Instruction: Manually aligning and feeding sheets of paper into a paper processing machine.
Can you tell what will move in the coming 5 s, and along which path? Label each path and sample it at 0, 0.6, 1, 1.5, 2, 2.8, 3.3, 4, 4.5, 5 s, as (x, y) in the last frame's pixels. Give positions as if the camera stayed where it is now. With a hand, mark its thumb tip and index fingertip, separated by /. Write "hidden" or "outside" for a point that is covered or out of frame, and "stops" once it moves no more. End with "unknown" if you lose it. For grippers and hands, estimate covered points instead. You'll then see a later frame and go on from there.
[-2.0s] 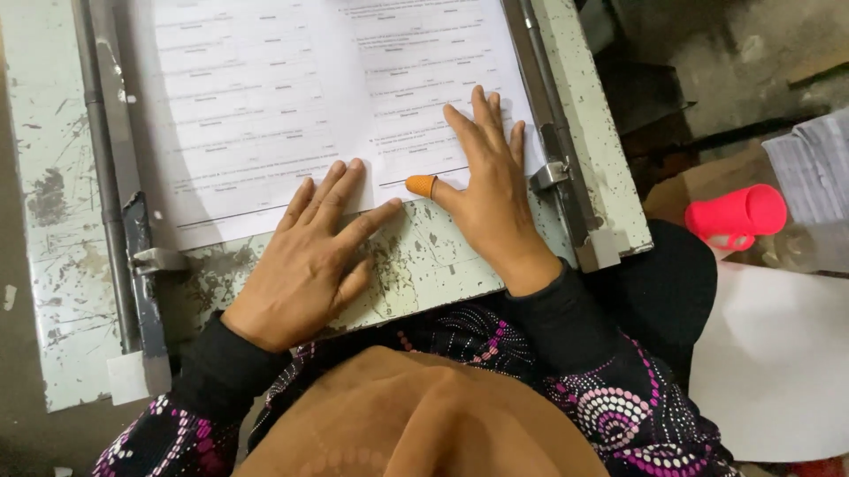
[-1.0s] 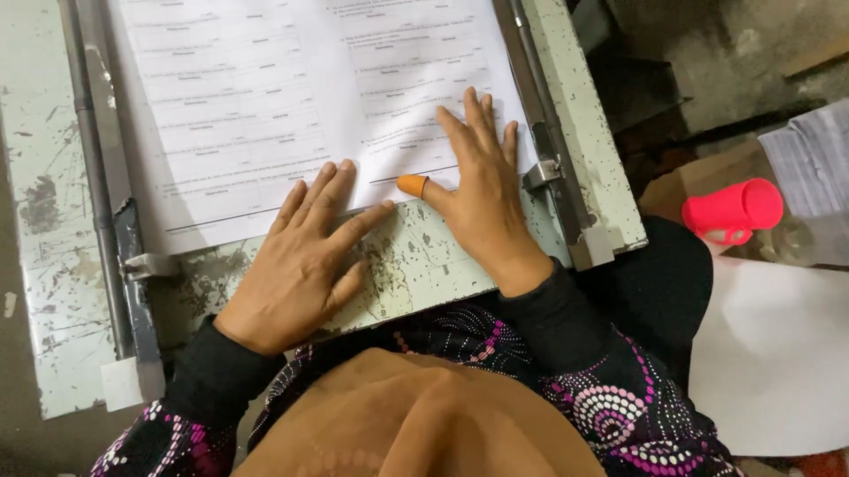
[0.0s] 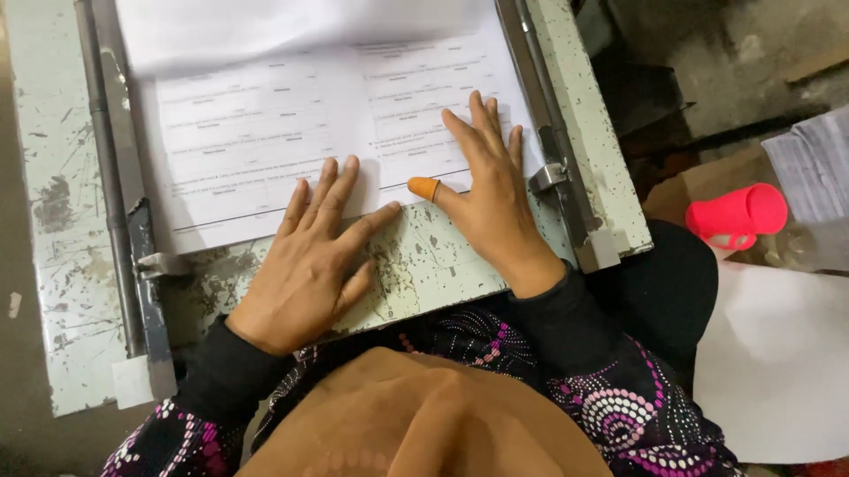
right hand: (413, 185)/(444, 110) (410, 187)/(443, 109) (408, 185)/(443, 109) (414, 186)/(447, 106) (410, 182)/(443, 110) (408, 182)/(428, 119) (405, 178)/(431, 113) (421, 185)/(434, 117) (419, 184)/(436, 117) (412, 191)/(419, 129)

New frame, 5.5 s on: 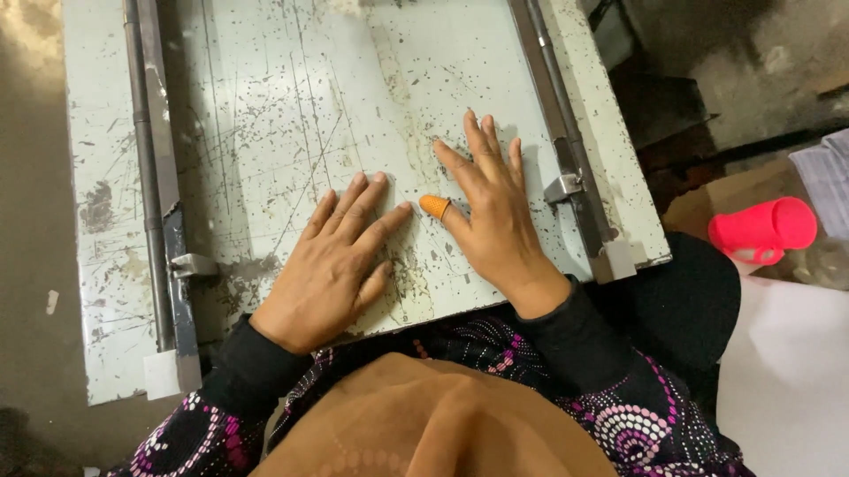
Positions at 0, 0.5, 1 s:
left hand: (389, 262)/(410, 204) (379, 247)/(404, 210) (689, 299)/(775, 268)
right hand: (430, 199)/(436, 140) (421, 203)/(424, 154) (419, 238)/(398, 179)

